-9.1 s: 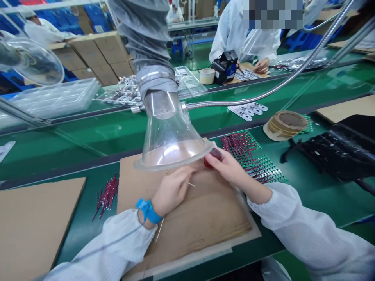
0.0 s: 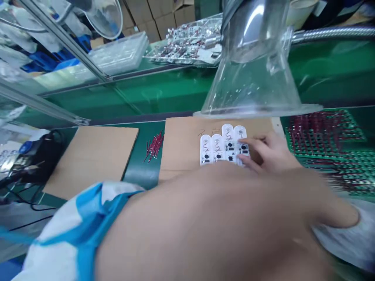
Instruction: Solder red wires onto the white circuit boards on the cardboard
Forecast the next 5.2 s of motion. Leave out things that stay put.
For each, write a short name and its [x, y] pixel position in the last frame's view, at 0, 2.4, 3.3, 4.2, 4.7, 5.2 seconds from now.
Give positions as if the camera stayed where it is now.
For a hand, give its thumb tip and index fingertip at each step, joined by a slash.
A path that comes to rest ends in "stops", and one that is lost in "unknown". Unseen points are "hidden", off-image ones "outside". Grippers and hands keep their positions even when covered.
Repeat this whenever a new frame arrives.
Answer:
black soldering iron: hidden outside [311, 169] [305, 167] [310, 164] [289, 167]
left hand: [233, 191]/[246, 185] [200, 134]/[188, 142] [205, 136]/[199, 141] [207, 138]/[205, 138] [205, 137]/[200, 135] [206, 139]/[199, 141]
right hand: [237, 153]/[235, 141] outside [285, 159]/[287, 161] [282, 158]/[283, 160] [292, 155]/[291, 159] [272, 159]/[272, 162]

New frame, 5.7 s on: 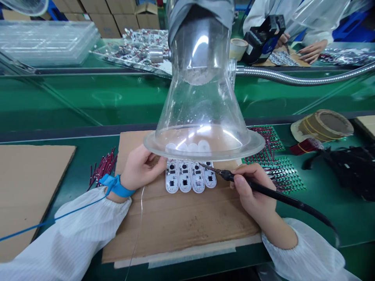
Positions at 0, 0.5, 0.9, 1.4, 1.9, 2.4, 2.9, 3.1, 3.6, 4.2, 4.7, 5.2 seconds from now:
black soldering iron: [244, 181] [237, 181] [236, 181] [234, 181] [233, 177] [226, 176] [229, 176] [224, 176] [223, 178] [231, 177] [219, 178] [215, 178]
thin silver solder wire: [142, 200] [142, 199] [141, 200] [138, 196] [140, 197] [139, 198] [139, 198] [138, 198] [139, 199] [130, 195] [119, 201] [119, 202]
left hand: [168, 155]/[162, 157] [170, 156]/[164, 158] [168, 155]/[163, 157] [159, 147]/[159, 149] [161, 149]/[163, 151] [164, 151]/[163, 155] [160, 149]/[159, 155] [161, 149]/[160, 155] [162, 150]/[161, 155] [153, 148]/[153, 151] [147, 159]/[145, 161] [147, 159]/[147, 162]
right hand: [233, 174]/[234, 176] [224, 177]/[226, 175] [224, 175]/[226, 176] [221, 176]/[226, 176] [220, 168]/[223, 171] [213, 172]/[217, 171] [217, 169]/[219, 170] [211, 172]/[214, 171] [208, 174]/[211, 172] [218, 171]/[219, 171] [206, 170]/[208, 171] [202, 173]/[206, 170]

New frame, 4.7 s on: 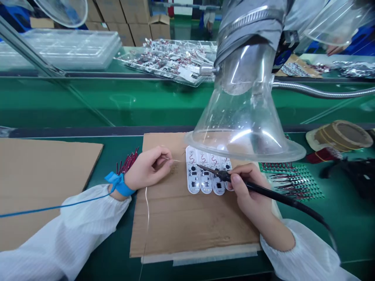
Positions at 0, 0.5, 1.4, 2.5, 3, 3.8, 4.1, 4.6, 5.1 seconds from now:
black soldering iron: [241, 183] [236, 182] [242, 183] [257, 190] [298, 226] [292, 224] [286, 223] [288, 223] [284, 223]
thin silver solder wire: [146, 200] [146, 201] [146, 201] [146, 200] [177, 233] [189, 228] stops
left hand: [170, 161]/[169, 163] [170, 161]/[170, 164] [170, 161]/[170, 165] [171, 156]/[169, 157] [218, 182]/[217, 187] stops
right hand: [229, 174]/[229, 175] [223, 177]/[225, 175] [230, 175]/[230, 175] [242, 181]/[243, 179] [292, 214]/[283, 214] [281, 211]/[275, 213] [273, 211]/[271, 213] [276, 211]/[271, 212] [271, 212]/[269, 212]

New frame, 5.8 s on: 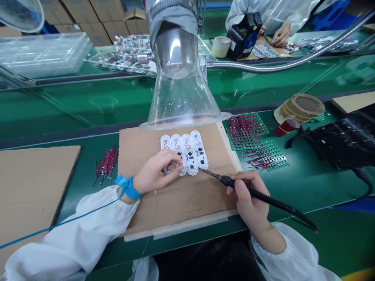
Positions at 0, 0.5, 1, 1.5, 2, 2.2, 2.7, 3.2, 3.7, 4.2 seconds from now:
black soldering iron: [243, 188] [239, 189] [239, 189] [239, 189] [235, 189] [238, 188] [235, 189] [241, 185] [228, 185] [225, 186]
thin silver solder wire: [155, 201] [155, 202] [155, 201] [155, 202] [155, 202] [155, 201] [154, 202] [148, 199] [145, 206] [146, 206]
left hand: [181, 165]/[180, 168] [183, 167]/[182, 170] [182, 166]/[182, 170] [182, 166]/[182, 170] [183, 167]/[182, 170] [183, 166]/[182, 170] [182, 166]/[182, 170] [166, 156]/[169, 159] [167, 171]/[166, 173] [167, 171]/[167, 173]
right hand: [233, 179]/[230, 181] [229, 181]/[227, 183] [230, 180]/[229, 182] [229, 180]/[229, 183] [225, 182]/[224, 183] [228, 181]/[227, 181] [225, 184]/[224, 182] [234, 175]/[231, 180] [218, 178]/[217, 180] [216, 179]/[215, 181]

